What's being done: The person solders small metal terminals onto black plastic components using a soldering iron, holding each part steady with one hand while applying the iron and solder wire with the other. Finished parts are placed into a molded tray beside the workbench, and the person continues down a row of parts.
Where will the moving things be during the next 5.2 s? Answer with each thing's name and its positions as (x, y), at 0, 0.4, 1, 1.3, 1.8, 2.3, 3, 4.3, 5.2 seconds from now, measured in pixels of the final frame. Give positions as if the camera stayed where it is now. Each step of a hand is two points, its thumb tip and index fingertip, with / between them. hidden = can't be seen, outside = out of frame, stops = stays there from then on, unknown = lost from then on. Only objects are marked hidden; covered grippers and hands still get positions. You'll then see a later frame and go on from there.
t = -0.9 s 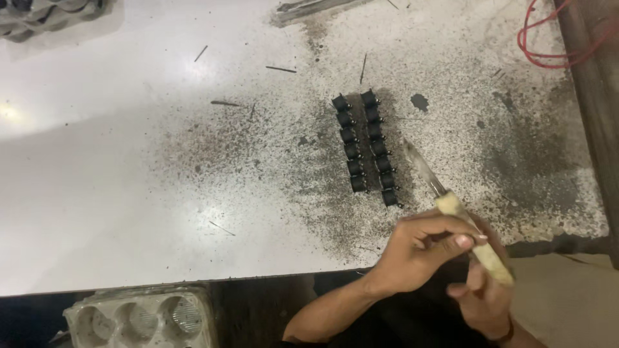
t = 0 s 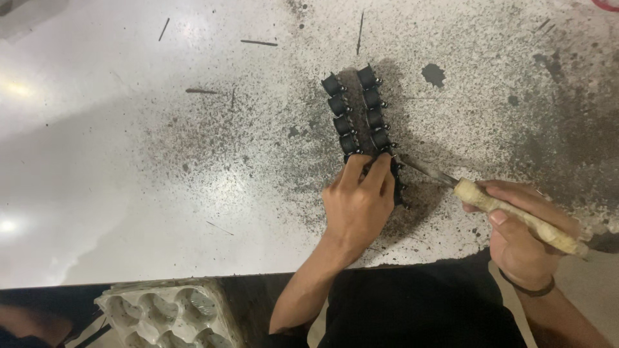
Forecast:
soldering iron with cream handle: (488, 203) (487, 203) (490, 200) (486, 204) (485, 201) (496, 222) (491, 223) (491, 222) (498, 243)
left hand: (385, 169)/(387, 155) (379, 172)/(387, 156) (378, 173)/(387, 155) (381, 172)/(385, 156) (378, 168)/(384, 157) (371, 195)/(389, 172) (377, 188)/(387, 175) (373, 192)/(382, 175) (386, 210)/(390, 194)
right hand: (496, 211)/(492, 196) (494, 208)/(488, 195) (498, 211)/(491, 196) (498, 210)/(490, 196) (503, 209)/(493, 197) (505, 228)/(500, 213) (502, 232)/(498, 213) (505, 230)/(502, 213) (511, 252)/(508, 231)

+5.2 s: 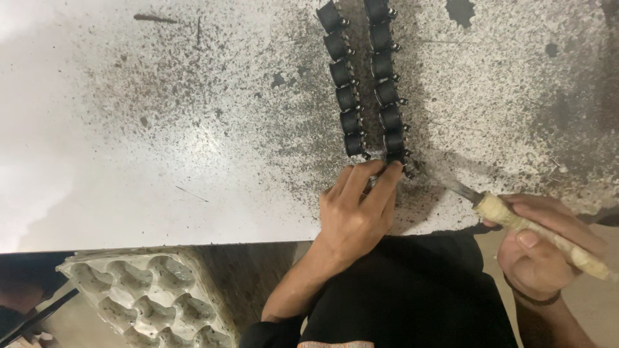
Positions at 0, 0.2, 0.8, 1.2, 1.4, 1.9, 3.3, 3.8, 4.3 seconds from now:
soldering iron with cream handle: (510, 219) (505, 219) (506, 228) (508, 228) (507, 228) (531, 232) (598, 230) outside outside
left hand: (390, 181)/(398, 163) (394, 180)/(398, 162) (382, 187)/(400, 165) (386, 180)/(399, 164) (386, 184)/(399, 166) (385, 181)/(396, 167) (377, 166)/(384, 151) (326, 189)/(332, 181) (341, 237)/(340, 208)
right hand: (523, 229)/(524, 206) (523, 227)/(529, 206) (512, 235)/(521, 215) (511, 237)/(518, 220) (516, 231)/(521, 212) (540, 241)/(540, 228) (564, 235)/(577, 220) outside (406, 294)/(401, 272)

